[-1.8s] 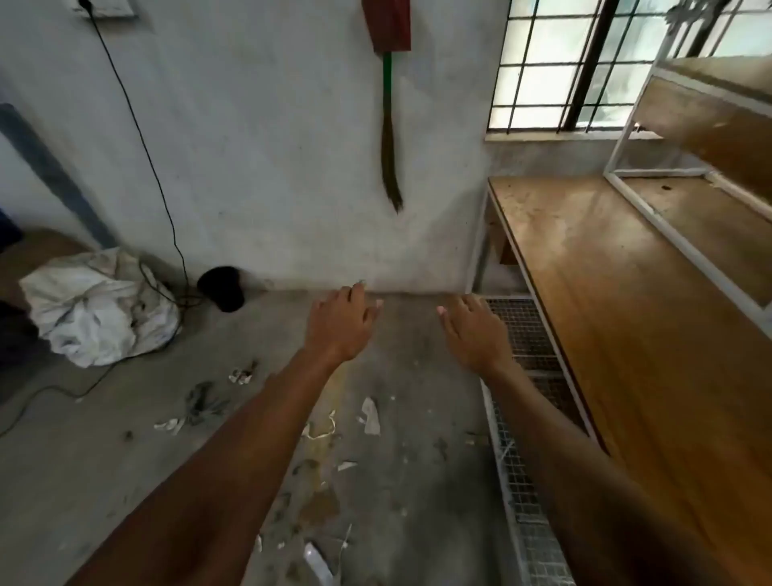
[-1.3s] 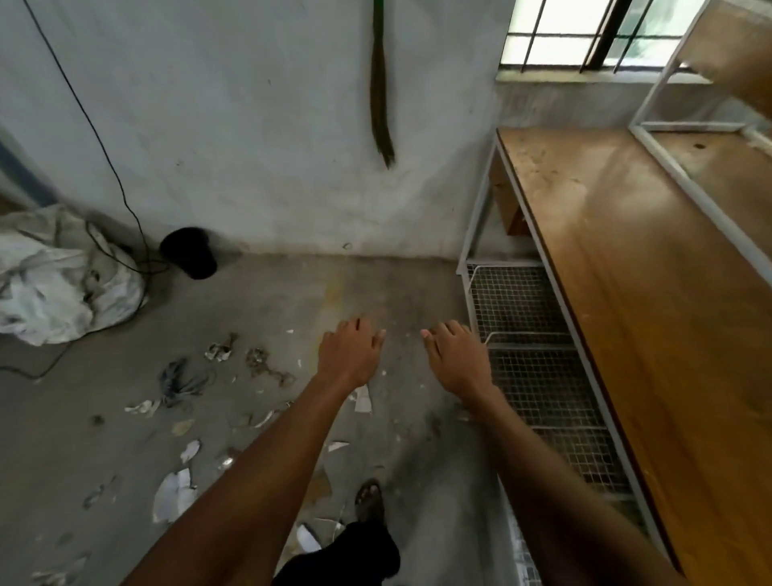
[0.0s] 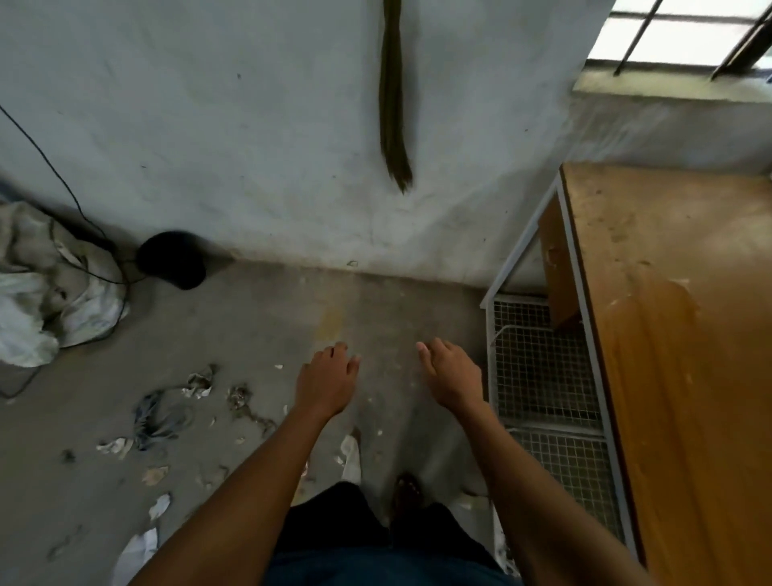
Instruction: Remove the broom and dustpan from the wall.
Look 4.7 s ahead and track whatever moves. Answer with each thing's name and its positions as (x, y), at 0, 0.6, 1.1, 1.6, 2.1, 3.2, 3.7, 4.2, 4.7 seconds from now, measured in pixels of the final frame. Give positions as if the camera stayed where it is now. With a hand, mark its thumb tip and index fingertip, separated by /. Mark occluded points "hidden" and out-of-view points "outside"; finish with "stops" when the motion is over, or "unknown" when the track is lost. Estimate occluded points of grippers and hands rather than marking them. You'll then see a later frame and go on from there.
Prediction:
grass broom with green handle: (392, 72) (392, 72) (392, 72) (392, 72) (392, 72) (392, 72) (392, 72) (392, 72) outside
left hand: (355, 355)/(344, 349) (361, 213)/(355, 213) outside outside outside outside outside outside outside
right hand: (421, 345)/(430, 360) (407, 200)/(411, 212) outside outside outside outside outside outside outside

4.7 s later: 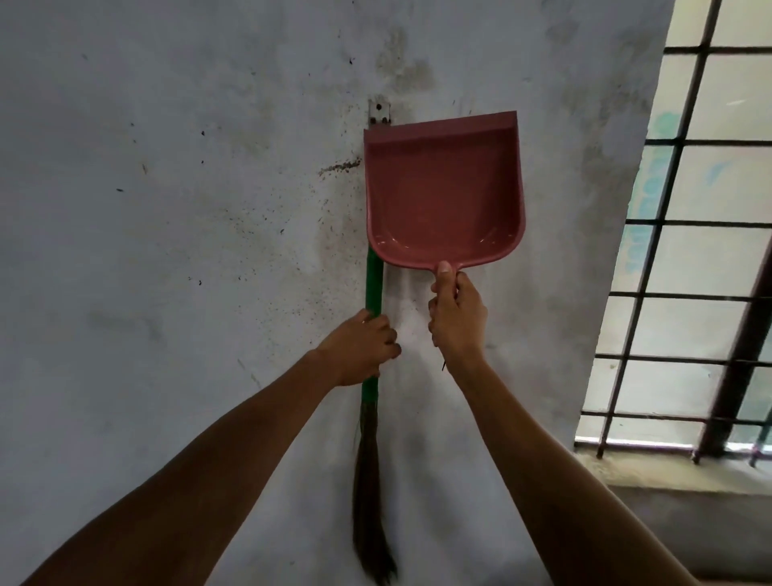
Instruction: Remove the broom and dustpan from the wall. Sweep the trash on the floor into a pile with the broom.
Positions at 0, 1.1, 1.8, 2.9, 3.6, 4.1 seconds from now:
red plastic dustpan: (444, 196) (498, 205) (424, 297) (140, 540) (98, 577) outside
grass broom with green handle: (370, 393) (397, 317) (290, 464) outside outside outside
left hand: (371, 374)/(387, 352) (389, 329)/(383, 299) (295, 467)/(266, 501) outside outside outside
right hand: (448, 263)/(433, 292) (502, 279)/(483, 302) (432, 373)/(415, 399) outside outside outside

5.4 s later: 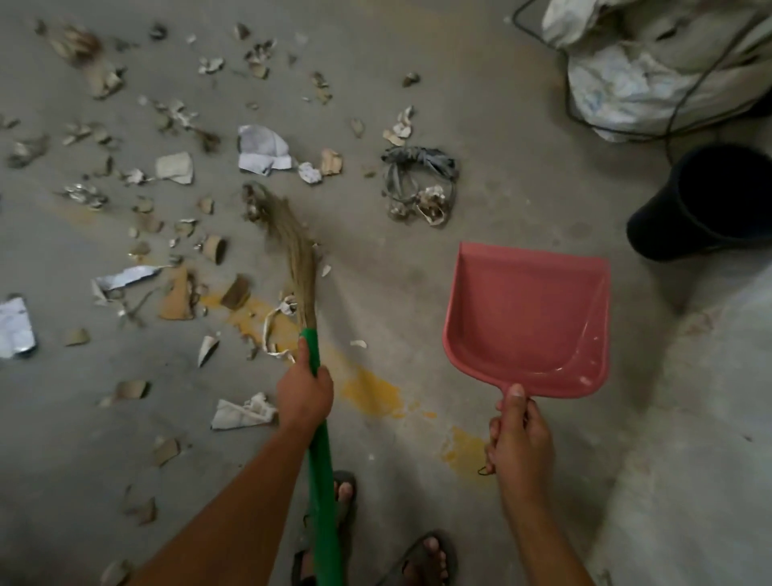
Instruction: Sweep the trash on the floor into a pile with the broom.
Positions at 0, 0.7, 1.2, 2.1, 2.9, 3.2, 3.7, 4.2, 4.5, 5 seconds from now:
red plastic dustpan: (528, 324) (660, 328) (746, 341) (499, 195) (542, 80) (592, 75) (501, 67) (437, 97) (400, 116) (338, 140)
grass broom with green handle: (310, 338) (484, 332) (626, 372) (348, 231) (455, 149) (520, 151) (390, 147) (351, 188) (337, 202) (318, 249)
grey cord bundle: (419, 175) (419, 175) (419, 175) (319, 105) (263, 103) stops
left hand: (320, 369)/(297, 338) (483, 376)/(470, 324) (615, 391)/(616, 361) (361, 244)/(345, 237) (466, 184)/(446, 159) (514, 171)/(508, 156) (405, 158)/(385, 156) (369, 202)/(345, 197) (360, 221)/(331, 212) (354, 266)/(318, 262)
right hand: (519, 388)/(495, 411) (633, 398)/(593, 419) (727, 390)/(685, 411) (503, 235)/(491, 262) (543, 123)/(529, 164) (595, 116)/(579, 146) (514, 103)/(508, 133) (453, 130)/(454, 157) (421, 149)/(429, 181) (369, 169)/(386, 200)

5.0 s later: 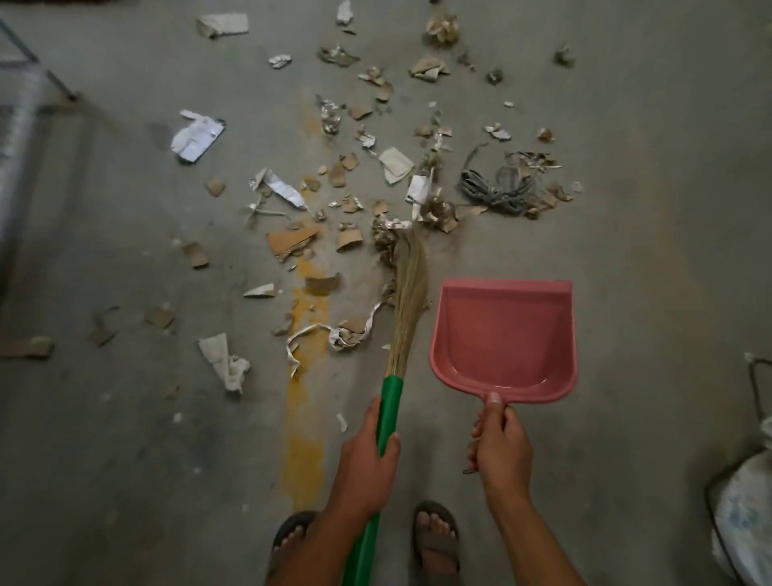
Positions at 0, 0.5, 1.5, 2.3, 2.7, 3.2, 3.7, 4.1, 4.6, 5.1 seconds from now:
red plastic dustpan: (504, 343) (500, 310) (539, 315) (570, 327) (525, 335) (435, 369) (439, 358) (428, 327) (356, 377) (354, 389)
grass broom with green handle: (392, 384) (377, 388) (429, 336) (480, 359) (439, 381) (352, 519) (411, 420) (367, 390) (240, 538) (298, 419)
folded off-white paper scrap: (224, 361) (224, 361) (224, 361) (224, 361) (224, 361) (224, 361) (224, 361) (224, 361) (224, 361) (299, 273)
left hand: (397, 434)/(380, 392) (404, 429)/(392, 439) (449, 361)/(440, 367) (501, 386)/(485, 388) (464, 406)/(459, 417) (397, 529)/(386, 545) (439, 446)/(409, 437) (390, 425)/(376, 423) (281, 553)/(243, 563) (316, 450)/(287, 426)
right hand: (497, 395)/(480, 425) (506, 361)/(497, 391) (549, 361)/(542, 390) (578, 371)/(566, 398) (535, 379)/(528, 409) (464, 419)/(464, 446) (465, 402)/(467, 428) (449, 371)/(450, 399) (384, 419)/(392, 447) (381, 429)/(390, 457)

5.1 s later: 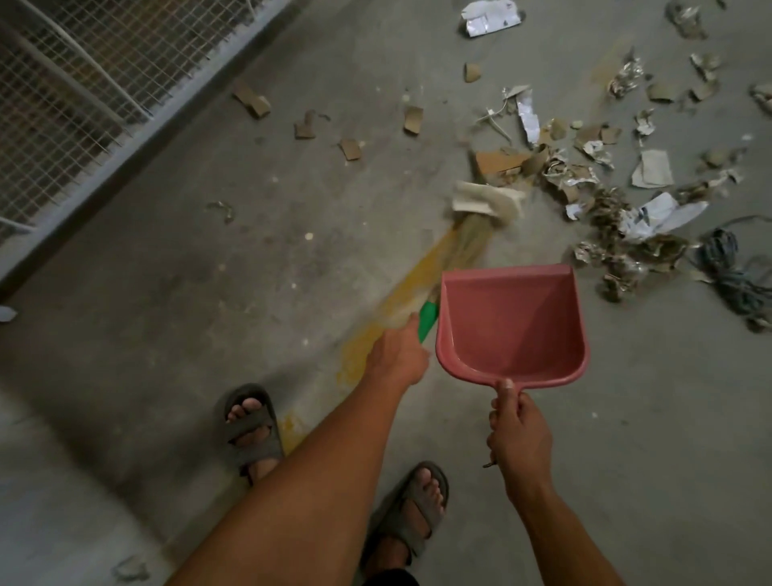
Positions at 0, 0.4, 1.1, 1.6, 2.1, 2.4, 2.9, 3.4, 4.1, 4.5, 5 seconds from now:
red plastic dustpan: (511, 327) (535, 322) (407, 274) (330, 257) (297, 249) (249, 256) (284, 256) (324, 215) (436, 218) (592, 258) (647, 276)
grass broom with green handle: (428, 312) (431, 305) (227, 299) (192, 300) (184, 302) (99, 374) (168, 264) (273, 210) (306, 256) (480, 256) (524, 247)
folded off-white paper scrap: (487, 201) (540, 205) stops
brown cardboard piece: (501, 162) (533, 148) stops
left hand: (426, 348)/(412, 309) (423, 352)/(407, 335) (252, 331)/(238, 328) (212, 317)/(210, 321) (203, 334)/(185, 327) (136, 389)/(133, 399) (182, 287)/(174, 289) (265, 238)/(264, 226) (311, 288)/(291, 271) (479, 285)/(462, 261) (508, 280)/(499, 245)
right hand: (513, 380)/(494, 408) (525, 374)/(504, 404) (403, 322)/(393, 355) (332, 303)/(330, 335) (299, 293)/(299, 328) (255, 302)/(257, 335) (286, 300)/(279, 332) (316, 258)/(301, 286) (427, 260)/(408, 289) (572, 295)/(544, 318) (619, 312)/(582, 330)

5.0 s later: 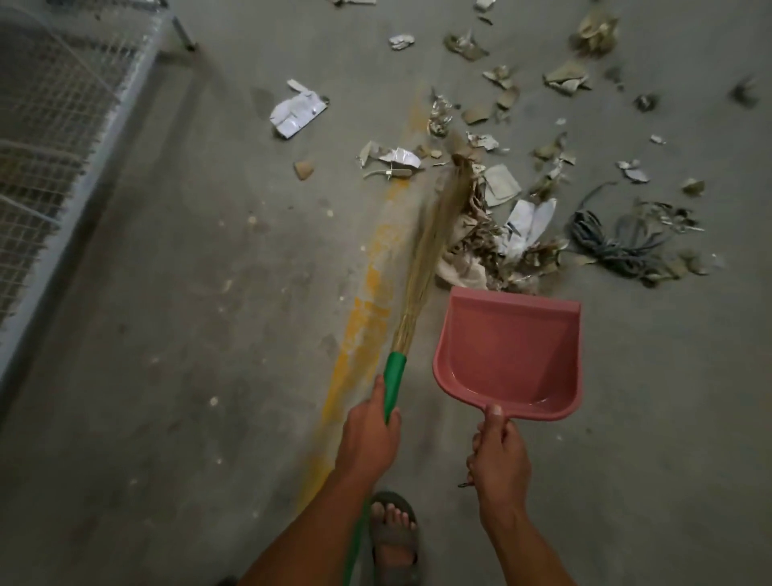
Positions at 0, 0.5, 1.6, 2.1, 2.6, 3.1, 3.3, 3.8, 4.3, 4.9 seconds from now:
red plastic dustpan: (509, 354) (449, 296) (387, 229) (412, 215) (368, 144) (355, 77) (384, 73) (457, 83) (501, 107) (542, 164)
grass broom with green handle: (396, 361) (296, 302) (336, 235) (314, 226) (228, 156) (200, 148) (251, 115) (355, 79) (392, 123) (391, 164)
white printed wrapper: (297, 110) (297, 110) (297, 110) (297, 110) (297, 110) (297, 110) (297, 110) (297, 110) (487, 73) (527, 94)
long silvery white wrapper: (401, 157) (401, 157) (454, 160) hidden hidden hidden hidden hidden hidden hidden
left hand: (394, 406)/(374, 369) (313, 349)/(292, 326) (316, 265)/(318, 238) (292, 270)/(293, 228) (233, 195)/(222, 185) (223, 172)/(219, 179) (259, 140)/(252, 142) (344, 98)/(343, 84) (365, 138)/(378, 122) (354, 188)/(372, 158)
right hand: (499, 406)/(477, 434) (446, 347)/(431, 376) (379, 266)/(363, 290) (400, 255)/(381, 285) (360, 184)/(345, 217) (358, 111)/(349, 139) (382, 108)/(372, 134) (448, 116)/(431, 139) (481, 138)/(459, 163) (508, 193)/(475, 218)

